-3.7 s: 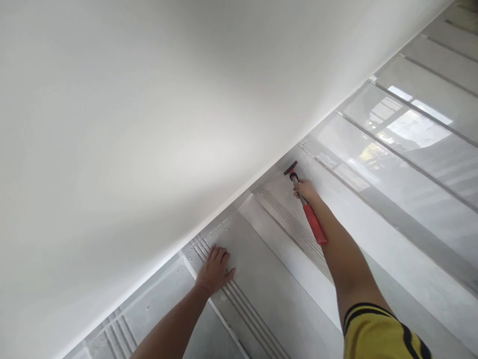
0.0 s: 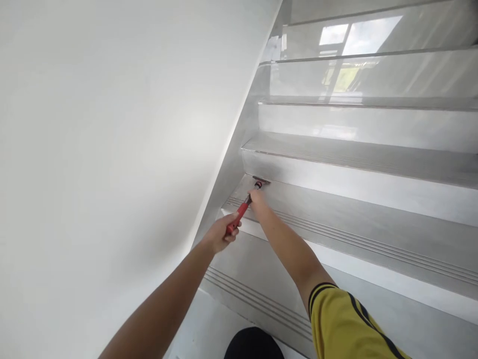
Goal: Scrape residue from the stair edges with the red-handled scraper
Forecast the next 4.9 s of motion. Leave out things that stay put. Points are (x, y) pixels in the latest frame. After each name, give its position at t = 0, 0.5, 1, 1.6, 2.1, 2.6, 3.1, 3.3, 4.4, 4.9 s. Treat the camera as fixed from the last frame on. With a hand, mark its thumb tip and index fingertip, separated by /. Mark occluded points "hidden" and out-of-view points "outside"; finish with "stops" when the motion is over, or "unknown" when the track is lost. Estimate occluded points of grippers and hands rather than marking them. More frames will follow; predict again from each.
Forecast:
red-handled scraper: (245, 205) (236, 188) (240, 187) (236, 188) (228, 183) (250, 207) (246, 191) (245, 184) hidden (243, 172)
left hand: (237, 214)/(239, 217) (223, 192)/(223, 191) (226, 189)/(225, 190) (223, 190)/(222, 192) (214, 182)/(216, 187) (253, 236)/(244, 217) (250, 199)/(249, 191) (249, 188)/(250, 184) unknown

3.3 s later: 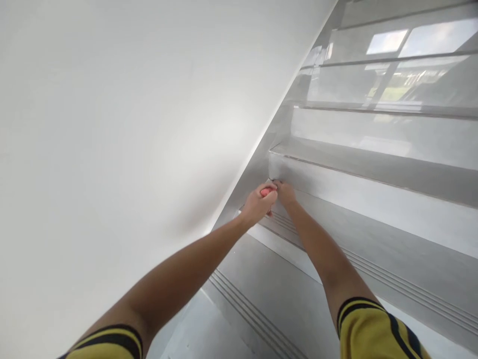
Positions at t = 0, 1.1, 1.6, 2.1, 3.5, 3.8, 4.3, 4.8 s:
red-handled scraper: (270, 189) hidden (272, 175) (282, 197) (287, 211) (296, 214) (306, 221) (323, 245)

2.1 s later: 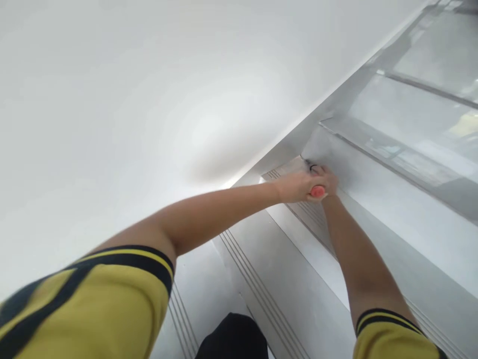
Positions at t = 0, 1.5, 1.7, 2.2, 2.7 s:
red-handled scraper: (315, 177) (321, 195) (327, 201) (336, 212) (350, 242)
left hand: (320, 194)/(325, 191) (312, 214)/(311, 193) (324, 224)/(324, 204) (332, 245)/(328, 218) (355, 298)/(343, 252)

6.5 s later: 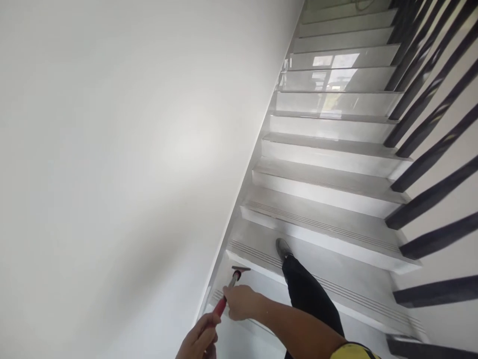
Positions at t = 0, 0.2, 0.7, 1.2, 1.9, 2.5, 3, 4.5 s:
red-handled scraper: (226, 294) (233, 268) (266, 178) (262, 170) (267, 162) (264, 165) (266, 154) (277, 147)
right hand: (230, 315)/(226, 295) (234, 279)/(233, 261) (263, 178)/(263, 176) (263, 170)/(262, 169) (263, 163)/(263, 165) (263, 164)/(262, 166) (265, 158)/(265, 160) (275, 153)/(275, 154)

